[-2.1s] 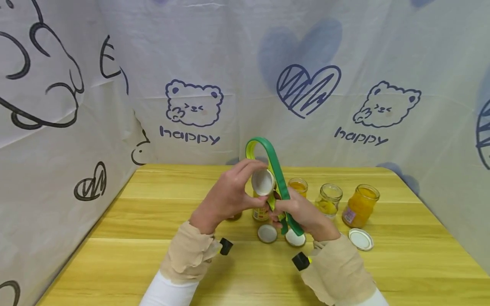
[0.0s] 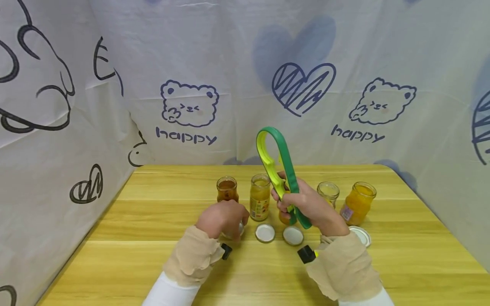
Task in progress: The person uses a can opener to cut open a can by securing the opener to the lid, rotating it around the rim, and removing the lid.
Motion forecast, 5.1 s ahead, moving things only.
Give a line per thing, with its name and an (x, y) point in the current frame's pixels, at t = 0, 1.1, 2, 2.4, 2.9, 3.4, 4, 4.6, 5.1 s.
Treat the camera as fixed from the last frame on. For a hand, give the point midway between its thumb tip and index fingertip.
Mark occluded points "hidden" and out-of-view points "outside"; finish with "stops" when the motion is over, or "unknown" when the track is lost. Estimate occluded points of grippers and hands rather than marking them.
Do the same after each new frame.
green and yellow jar opener: (283, 173) (280, 176) (281, 176) (286, 174) (314, 170) (364, 167) (420, 189) (421, 225) (413, 234)
left hand: (239, 230) (242, 226) (241, 228) (254, 226) (256, 205) (229, 175) (212, 169) (211, 170) (211, 172)
right hand: (271, 190) (270, 193) (270, 192) (274, 191) (300, 185) (344, 170) (407, 183) (405, 224) (403, 237)

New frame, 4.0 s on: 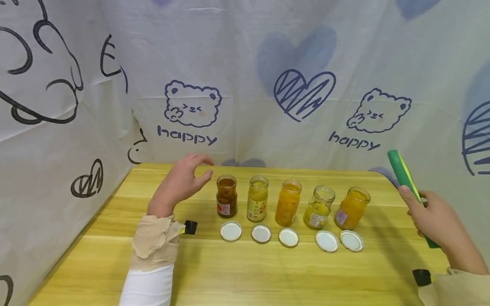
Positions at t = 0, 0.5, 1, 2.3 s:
green and yellow jar opener: (413, 196) (413, 230) (405, 239) (407, 252)
right hand: (401, 189) (398, 229) (395, 242) (395, 251)

